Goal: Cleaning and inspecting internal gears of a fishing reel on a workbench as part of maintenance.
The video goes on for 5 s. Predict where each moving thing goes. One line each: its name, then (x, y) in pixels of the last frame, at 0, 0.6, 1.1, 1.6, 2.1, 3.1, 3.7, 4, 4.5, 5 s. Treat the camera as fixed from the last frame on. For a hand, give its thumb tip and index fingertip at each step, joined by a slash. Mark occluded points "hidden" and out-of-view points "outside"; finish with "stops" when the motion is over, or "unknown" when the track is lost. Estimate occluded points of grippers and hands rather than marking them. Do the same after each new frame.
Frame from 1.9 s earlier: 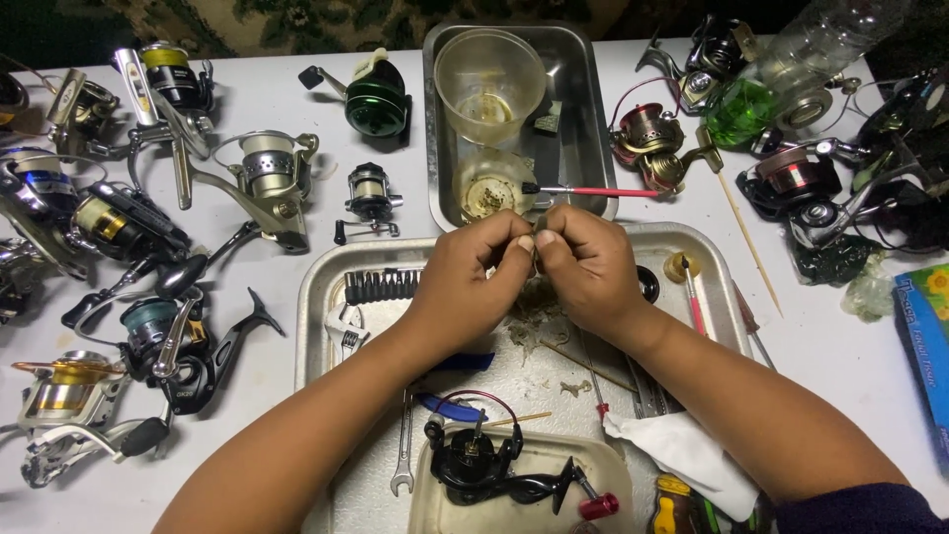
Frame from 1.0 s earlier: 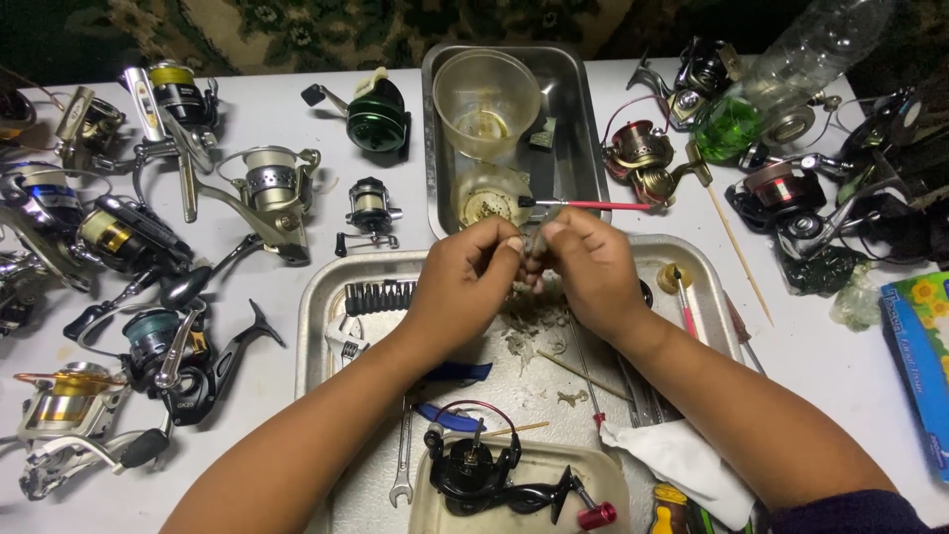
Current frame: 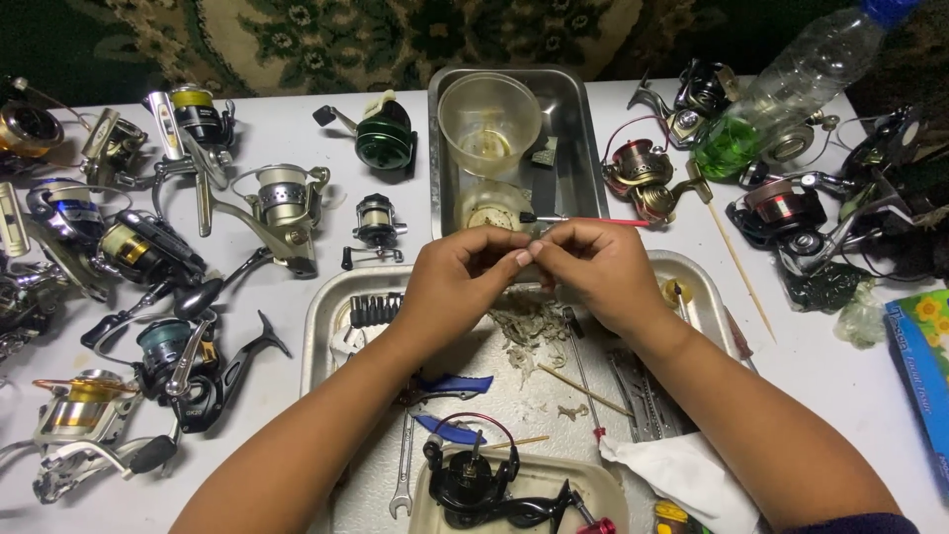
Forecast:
small grey-green piece of sandpaper: (535, 234) (527, 238) (508, 231) (507, 232) (518, 239) (519, 235) (524, 246) (528, 248) (525, 247) (519, 243)
left hand: (528, 257)/(533, 243) (521, 260)/(520, 247) (508, 242)/(509, 240) (501, 243)/(499, 237) (511, 254)/(515, 248) (510, 245)/(517, 254) (517, 255)/(522, 269) (521, 256)/(522, 266) (513, 257)/(518, 271) (512, 255)/(513, 272)
right hand: (536, 247)/(535, 256) (532, 247)/(525, 258) (523, 245)/(522, 240) (532, 255)/(533, 245) (538, 249)/(539, 218) (537, 236)/(529, 263) (538, 248)/(541, 282) (537, 249)/(546, 284) (531, 253)/(537, 287) (528, 255)/(536, 285)

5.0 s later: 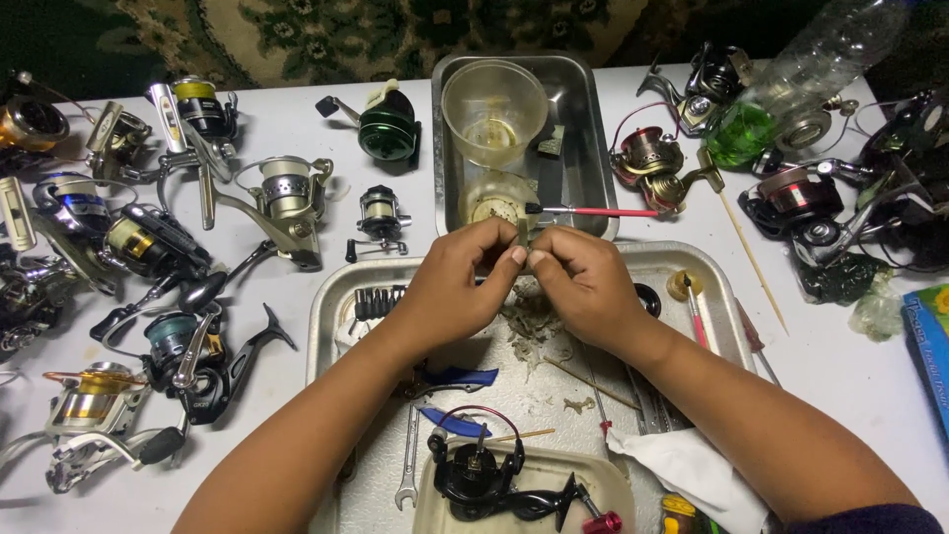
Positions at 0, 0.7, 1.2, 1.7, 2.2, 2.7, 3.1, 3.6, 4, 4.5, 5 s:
left hand: (516, 246)/(517, 264) (517, 249)/(517, 262) (518, 250)/(518, 262) (503, 231)/(507, 249) (523, 248)/(515, 269) stops
right hand: (533, 246)/(540, 277) (531, 250)/(537, 278) (537, 246)/(537, 277) (551, 235)/(548, 263) (539, 242)/(542, 270) (533, 246)/(540, 280) (530, 251)/(538, 280) (539, 242)/(544, 272) (536, 240)/(548, 273) (534, 237)/(536, 270) (532, 247)/(541, 282)

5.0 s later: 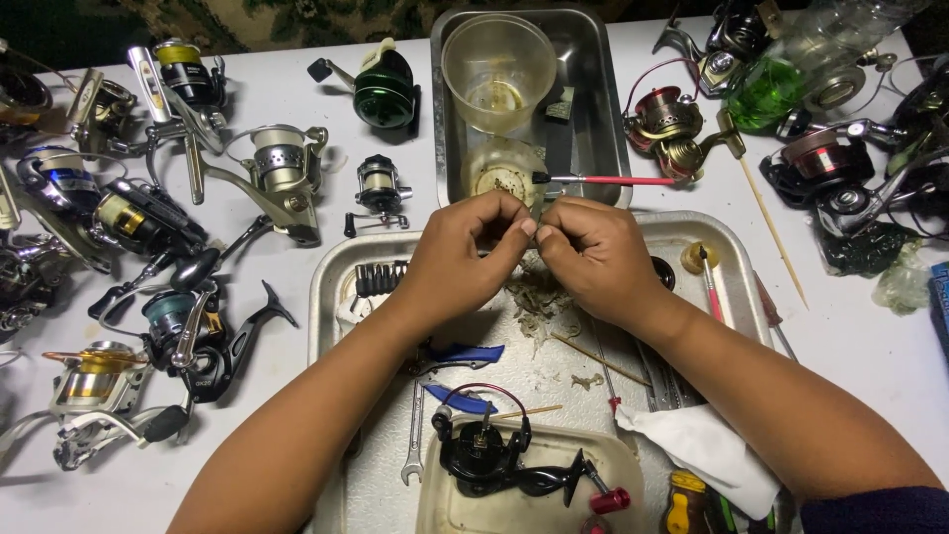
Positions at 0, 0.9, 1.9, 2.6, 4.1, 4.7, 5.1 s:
left hand: (527, 221)/(528, 233) (524, 221)/(528, 232) (530, 220)/(530, 226) (526, 219)/(528, 229) (530, 224)/(532, 210) (532, 217)/(534, 219) (529, 212)/(531, 223)

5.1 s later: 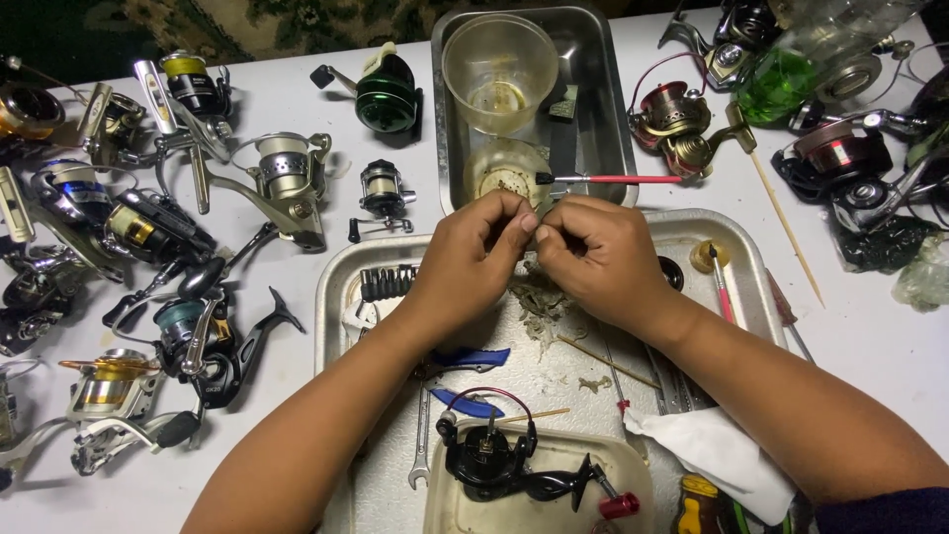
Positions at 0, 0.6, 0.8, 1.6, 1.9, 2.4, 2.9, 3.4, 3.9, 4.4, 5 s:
left hand: (531, 213)/(533, 225) (527, 213)/(528, 226) (526, 216)/(530, 222) (533, 220)/(534, 224) (533, 228)/(534, 226) (530, 216)/(533, 222) (534, 217)/(531, 232) (529, 215)/(537, 192) (536, 218)/(538, 219) (531, 223)/(533, 225) (518, 213)/(522, 219)
right hand: (537, 220)/(548, 251) (532, 222)/(540, 251) (541, 211)/(548, 243) (544, 214)/(555, 247) (545, 216)/(554, 247) (543, 222)/(551, 253) (536, 222)/(546, 250) (565, 199)/(566, 230) (545, 217)/(557, 248) (543, 220)/(557, 254) (544, 207)/(538, 215)

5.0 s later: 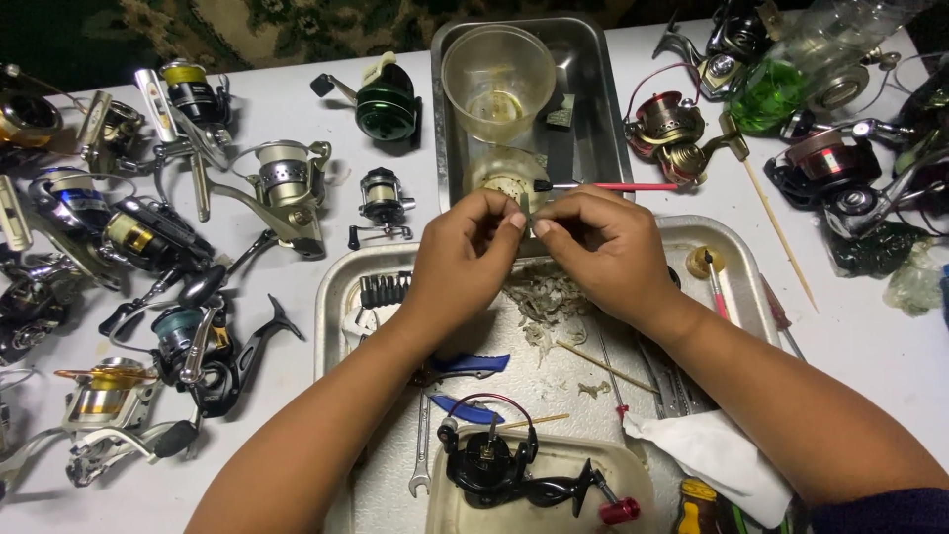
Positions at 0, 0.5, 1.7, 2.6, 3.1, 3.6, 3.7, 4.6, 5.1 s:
small grey-green piece of sandpaper: (526, 208) (538, 219) stops
right hand: (542, 215)/(537, 223) (547, 219)/(545, 231) (538, 232)/(542, 244) (546, 230)/(543, 238) (538, 238)/(540, 247) (541, 235)/(545, 246) (535, 240)/(539, 250) (535, 243)/(539, 253) (540, 234)/(542, 244)

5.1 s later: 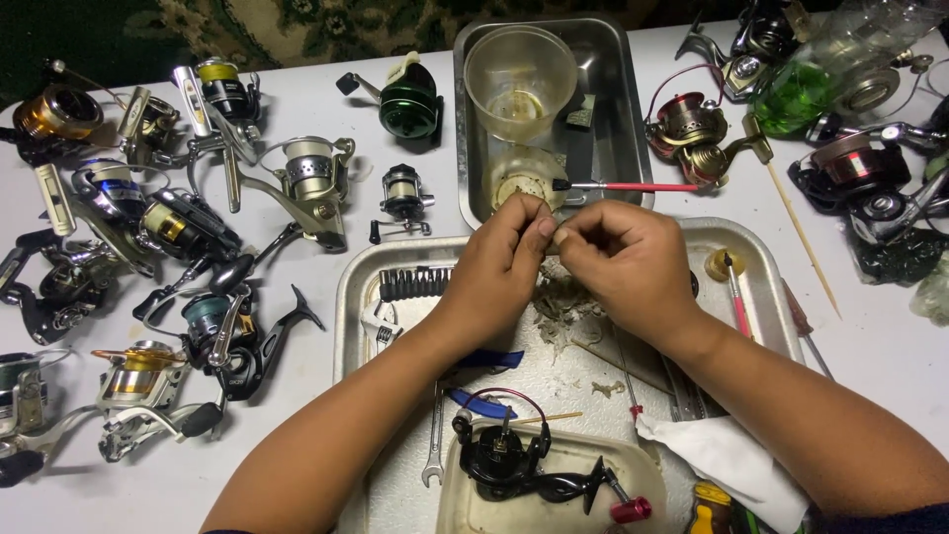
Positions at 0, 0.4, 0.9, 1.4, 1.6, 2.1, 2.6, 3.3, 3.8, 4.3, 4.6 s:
left hand: (545, 220)/(550, 235) (546, 217)/(547, 236) (546, 217)/(550, 235) (548, 215)/(553, 229) (547, 215)/(550, 236) (520, 185)/(527, 190) (554, 221)/(554, 207) (546, 218)/(544, 217) (550, 223)/(553, 213) (554, 219)/(554, 216) (543, 215)/(548, 222)
right hand: (559, 232)/(561, 241) (549, 244)/(550, 250) (555, 239)/(555, 246) (559, 232)/(559, 240) (546, 246)/(549, 251) (576, 216)/(565, 226) (577, 215)/(572, 234) (573, 210)/(562, 218) (571, 217)/(570, 232) (569, 216)/(566, 232) (563, 215)/(556, 243)

